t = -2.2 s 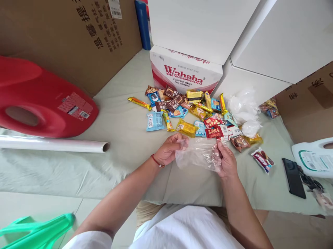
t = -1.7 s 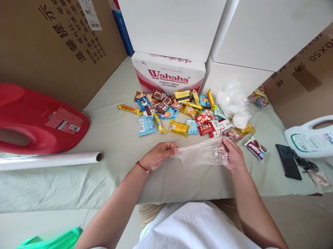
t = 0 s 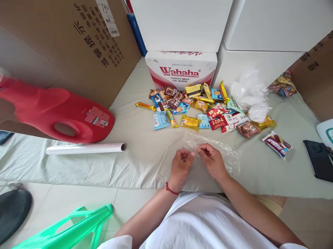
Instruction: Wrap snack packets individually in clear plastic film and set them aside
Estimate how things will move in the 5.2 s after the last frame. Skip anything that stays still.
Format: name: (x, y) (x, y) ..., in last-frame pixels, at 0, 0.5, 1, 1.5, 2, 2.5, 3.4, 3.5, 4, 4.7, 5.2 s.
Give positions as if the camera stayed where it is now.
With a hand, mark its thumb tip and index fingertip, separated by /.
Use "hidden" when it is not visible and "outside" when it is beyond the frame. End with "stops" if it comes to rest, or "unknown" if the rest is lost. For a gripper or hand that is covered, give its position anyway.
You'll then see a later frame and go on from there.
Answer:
clear plastic film sheet: (213, 152) (195, 162) (190, 149) (192, 148) (187, 151) (184, 148) (193, 162) (193, 163) (189, 162) stops
dark brown snack packet: (175, 101) (175, 101) (175, 101) (175, 101) (175, 101) (175, 101) (175, 101) (175, 101) (175, 101) (193, 101) (189, 151)
left hand: (194, 152)/(188, 153) (171, 147)/(167, 150) (162, 140)/(158, 139) (180, 161)/(183, 163) (168, 175)/(175, 181) (176, 166)/(177, 178) (181, 150)/(181, 142) (181, 150)/(181, 139) (179, 140)/(178, 130) (178, 141)/(178, 130) (176, 139)/(178, 130)
right hand: (197, 150)/(197, 153) (217, 148)/(217, 151) (216, 138)/(219, 141) (218, 136)/(221, 138) (219, 133)/(219, 129) (204, 151)/(201, 151) (192, 161)/(187, 148) (193, 160)/(189, 148) (209, 132)/(206, 132) (188, 109)/(188, 106) (188, 158)/(184, 145)

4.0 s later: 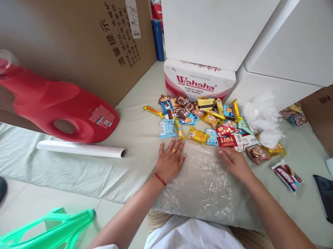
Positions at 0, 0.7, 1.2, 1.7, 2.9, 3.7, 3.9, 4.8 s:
dark brown snack packet: (186, 111) (206, 117) (194, 168) (193, 171) stops
dark brown snack packet: (174, 113) (174, 113) (174, 113) (174, 113) (194, 164) (192, 169) stops
dark brown snack packet: (183, 101) (183, 101) (183, 101) (183, 101) (183, 101) (183, 101) (183, 101) (205, 116)
right hand: (218, 152)/(214, 150) (201, 125)/(199, 120) (192, 178)/(190, 162) (193, 179)/(190, 164) (191, 169)/(197, 167) (194, 178)/(189, 165) (193, 179)/(189, 165) (204, 120)/(202, 117)

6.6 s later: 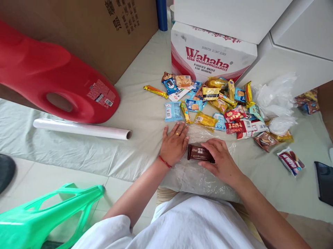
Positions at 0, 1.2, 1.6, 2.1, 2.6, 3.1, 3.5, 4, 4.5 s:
clear plastic film sheet: (200, 166) (200, 166) (200, 166) (201, 166) (206, 152) (203, 148) (207, 151) (207, 150) (203, 154)
left hand: (188, 137)/(189, 127) (183, 136)/(185, 126) (178, 164)/(190, 160) (167, 180)/(171, 179) (172, 154)/(171, 155) (160, 134)/(158, 133) (198, 159)/(208, 155) (196, 153)/(200, 153) (196, 154)/(200, 155)
right hand: (201, 161)/(201, 146) (213, 201)/(212, 193) (216, 193)/(215, 197) (227, 196)/(221, 193) (235, 162)/(230, 162) (231, 146)/(229, 143) (207, 132)/(202, 130) (203, 129)/(203, 130) (210, 160)/(201, 158)

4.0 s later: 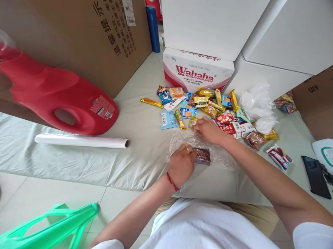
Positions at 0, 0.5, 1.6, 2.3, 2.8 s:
clear plastic film sheet: (202, 152) (198, 155) (206, 155) (199, 158) (210, 150)
dark brown snack packet: (200, 156) (196, 155) (199, 156) (199, 157) (213, 151)
left hand: (192, 155)/(196, 155) (191, 156)/(196, 157) (191, 153)/(193, 156) (196, 155)/(187, 153) (211, 164)/(216, 163)
right hand: (196, 133)/(197, 134) (204, 160)/(196, 159) (197, 167)/(187, 165) (215, 157)/(215, 156) (222, 154)/(214, 152)

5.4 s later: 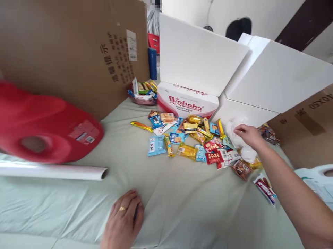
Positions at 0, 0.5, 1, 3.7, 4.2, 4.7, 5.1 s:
pink plastic basket: (144, 98) (144, 98) (144, 102) (279, 193) (281, 157) (282, 138) (277, 140)
bunch of assorted snack packets: (144, 88) (144, 88) (144, 93) (191, 143) stops
clear plastic film sheet: (237, 133) (227, 184) (234, 187) hidden (261, 197) (261, 197) (241, 200)
left hand: (139, 206)/(142, 203) (138, 118)/(139, 112) (143, 109)/(142, 103) (246, 190)/(243, 186) (227, 203)/(235, 199) (211, 195)/(207, 184) (210, 186)/(210, 183)
right hand: (232, 130)/(234, 131) (230, 194)/(230, 191) (235, 201)/(233, 195) outside/(302, 248) (275, 167)/(273, 162) (277, 138)/(272, 141) (242, 185)/(236, 182)

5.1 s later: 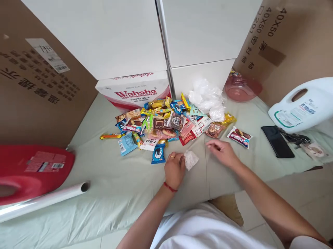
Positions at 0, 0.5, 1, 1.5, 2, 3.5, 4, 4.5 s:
clear plastic film sheet: hidden hidden hidden hidden hidden (234, 80) (226, 86) (226, 86)
dark brown snack packet: hidden hidden hidden hidden hidden (234, 80) (226, 86) (226, 86)
dark brown snack packet: hidden hidden hidden hidden hidden (234, 80) (226, 86) (226, 86)
dark brown snack packet: hidden hidden hidden hidden hidden (234, 80) (226, 86) (226, 86)
clear plastic film sheet: (190, 160) (174, 162) (170, 167) (157, 156) (167, 155) (176, 142) (170, 160) (161, 171)
left hand: (184, 158)/(185, 155) (170, 161)/(172, 163) (176, 155)/(177, 158) (161, 152)/(165, 155) (158, 155)/(163, 156) (166, 158)/(168, 161) (164, 159)/(170, 155) (154, 164)/(160, 161)
right hand: (209, 145)/(206, 144) (191, 150)/(193, 151) (186, 146)/(186, 145) (178, 150)/(182, 153) (193, 149)/(194, 152) (246, 76)/(242, 75) (191, 146)/(193, 144) (194, 156)/(192, 145)

